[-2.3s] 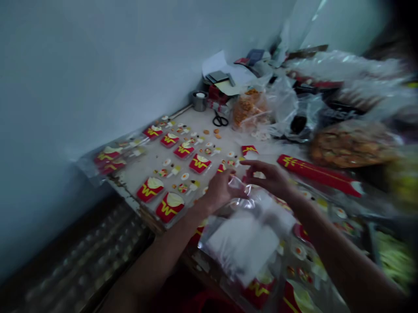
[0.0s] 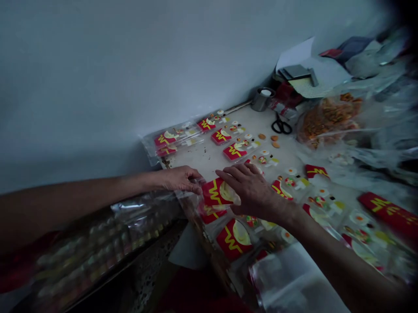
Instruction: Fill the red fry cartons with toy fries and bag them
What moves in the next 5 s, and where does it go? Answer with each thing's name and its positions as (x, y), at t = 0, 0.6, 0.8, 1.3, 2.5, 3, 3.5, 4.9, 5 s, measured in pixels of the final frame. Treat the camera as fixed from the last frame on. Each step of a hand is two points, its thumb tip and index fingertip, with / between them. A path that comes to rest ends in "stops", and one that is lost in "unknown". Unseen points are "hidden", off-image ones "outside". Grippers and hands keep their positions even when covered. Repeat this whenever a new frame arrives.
clear toy food tray with red fry carton: (227, 192) (246, 198) (246, 198) (247, 197) (189, 158) stops
clear toy food tray with red fry carton: (219, 211) (219, 211) (219, 211) (219, 211) (219, 211) (219, 211) (219, 211) (232, 203) (233, 203)
clear plastic bag: (150, 209) (214, 205) (225, 199) (240, 194) (186, 160) stops
clear plastic bag: hidden hidden hidden hidden hidden (296, 255) hidden (153, 219) (161, 216)
left hand: (205, 193)/(206, 191) (236, 202)/(240, 186) (237, 193)/(239, 191) (252, 200)/(253, 202) (294, 231)/(285, 216) (326, 237)/(307, 228) unknown
right hand: (232, 204)/(218, 173) (246, 222)/(263, 190) (255, 232)/(269, 202) (280, 220)/(271, 210) (357, 180)/(346, 178) (368, 240)/(368, 212) (238, 198)/(229, 173) (232, 220)/(219, 185) (235, 219)/(222, 185)

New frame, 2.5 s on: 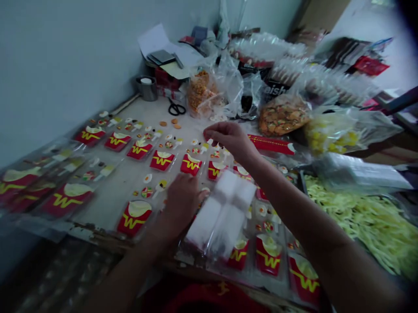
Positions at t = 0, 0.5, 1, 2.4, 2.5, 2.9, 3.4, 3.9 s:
clear toy food tray with red fry carton: (140, 207) (140, 207) (140, 207) (145, 205) (147, 204) (156, 198) (162, 193) (148, 188)
clear plastic bag: hidden (208, 206) hidden outside (35, 301) (97, 220) (146, 200) (141, 190)
left hand: (202, 190)/(195, 183) (216, 180)/(208, 182) unknown
right hand: (203, 135)/(202, 136) (227, 168)/(223, 151) (140, 199)/(119, 181) (153, 219)/(120, 198) (156, 216)/(124, 196) (157, 217)/(148, 183) (173, 216)/(172, 180) (162, 206)/(164, 164)

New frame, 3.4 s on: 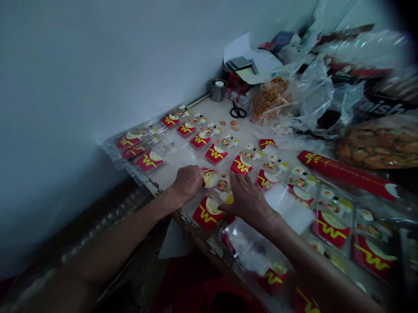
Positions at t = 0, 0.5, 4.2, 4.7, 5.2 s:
clear toy food tray with red fry carton: (212, 180) (207, 172) hidden hidden (191, 176)
clear plastic bag: (199, 181) (201, 171) hidden hidden (186, 181)
left hand: (201, 177)/(199, 179) (207, 171)/(207, 169) unknown
right hand: (218, 203)/(224, 172) (214, 190)/(226, 156) (316, 120)/(321, 116) (315, 126)/(318, 125) (305, 126)/(301, 123)

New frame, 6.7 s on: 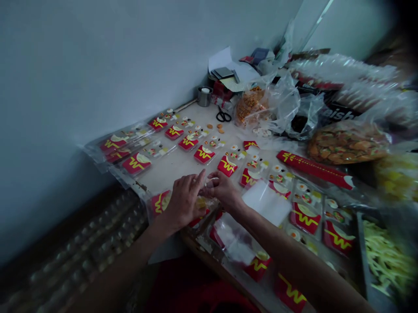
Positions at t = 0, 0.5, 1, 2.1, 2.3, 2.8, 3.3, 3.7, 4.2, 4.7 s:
clear toy food tray with red fry carton: (180, 203) (174, 188) (147, 149) (139, 152) stops
clear toy food tray with red fry carton: (202, 211) (202, 211) (202, 211) (202, 211) (202, 211) (195, 200) (185, 180) (205, 200) (219, 192) (215, 177)
clear plastic bag: (175, 204) (169, 189) (143, 151) (135, 155) stops
clear plastic bag: hidden hidden hidden (148, 223) (121, 237) (114, 243) (108, 249) (132, 231) (174, 192) (192, 184)
left hand: (207, 206)/(207, 171) (182, 196)/(183, 161) (192, 158)/(188, 150) (183, 181)/(179, 180) (150, 193)/(142, 194) (142, 202)/(129, 205) (152, 210)/(142, 207) (172, 200)/(171, 196) (193, 189)/(203, 182) (206, 183)/(205, 171)
right hand: (200, 190)/(209, 177) (201, 178)/(206, 167) (281, 174)/(280, 173) (204, 183)/(196, 173) (213, 213)/(191, 190) (200, 214)/(177, 190) (185, 193)/(177, 161) (206, 217)/(190, 185) (216, 205)/(204, 170) (208, 187)/(214, 163)

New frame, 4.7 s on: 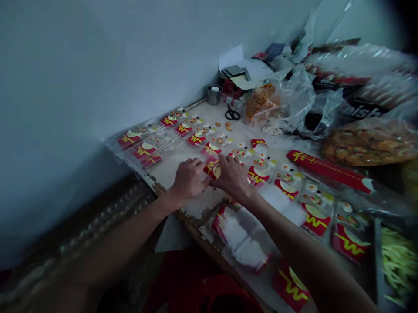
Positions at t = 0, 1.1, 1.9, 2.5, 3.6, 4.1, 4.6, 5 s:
clear toy food tray with red fry carton: (219, 171) (221, 174) (169, 162) (171, 168) stops
stack of clear plastic bags: (258, 224) (258, 224) (258, 224) (262, 225) (195, 199) (190, 197) stops
clear plastic bag: (196, 177) (215, 172) (166, 164) (169, 170) stops
left hand: (210, 177)/(209, 165) (213, 171)/(213, 172) (176, 174)/(174, 157) (265, 211)/(249, 189) (196, 179)/(194, 180) (192, 179)/(186, 181) (197, 181)/(191, 181) (188, 194)/(183, 195)
right hand: (212, 181)/(219, 159) (246, 187)/(244, 188) (203, 146)/(201, 145) (289, 230)/(297, 244) (239, 230)/(217, 201) (238, 195)/(231, 190) (253, 172)/(251, 171) (238, 173)/(234, 174)

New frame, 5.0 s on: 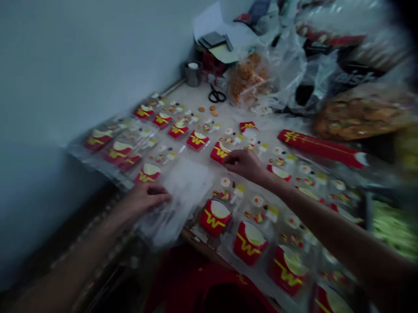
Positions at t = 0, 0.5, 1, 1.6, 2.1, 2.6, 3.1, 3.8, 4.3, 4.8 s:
clear toy food tray with red fry carton: (220, 209) (220, 209) (220, 209) (219, 209) (215, 170) (218, 173) (232, 202) (235, 199) (227, 182) (227, 180)
clear plastic bag: hidden (161, 226) (149, 225) (144, 236) (136, 245) (159, 225) (159, 231) (184, 205) (195, 194) (201, 189)
left hand: (172, 197)/(168, 197) (176, 204)/(168, 208) (166, 204)/(158, 206) (162, 203)/(152, 203) (164, 213)/(153, 210) (185, 199)/(180, 202) (202, 202)/(197, 208) (235, 188)/(235, 182) (208, 180)/(213, 171) (209, 174)/(213, 164)
right hand: (226, 166)/(222, 166) (221, 170)/(213, 171) (210, 164)/(206, 165) (239, 204)/(202, 195) (225, 183)/(213, 152) (223, 185)/(218, 152) (247, 211)/(224, 183) (236, 217)/(236, 179) (225, 196)/(234, 169) (221, 194)/(234, 169)

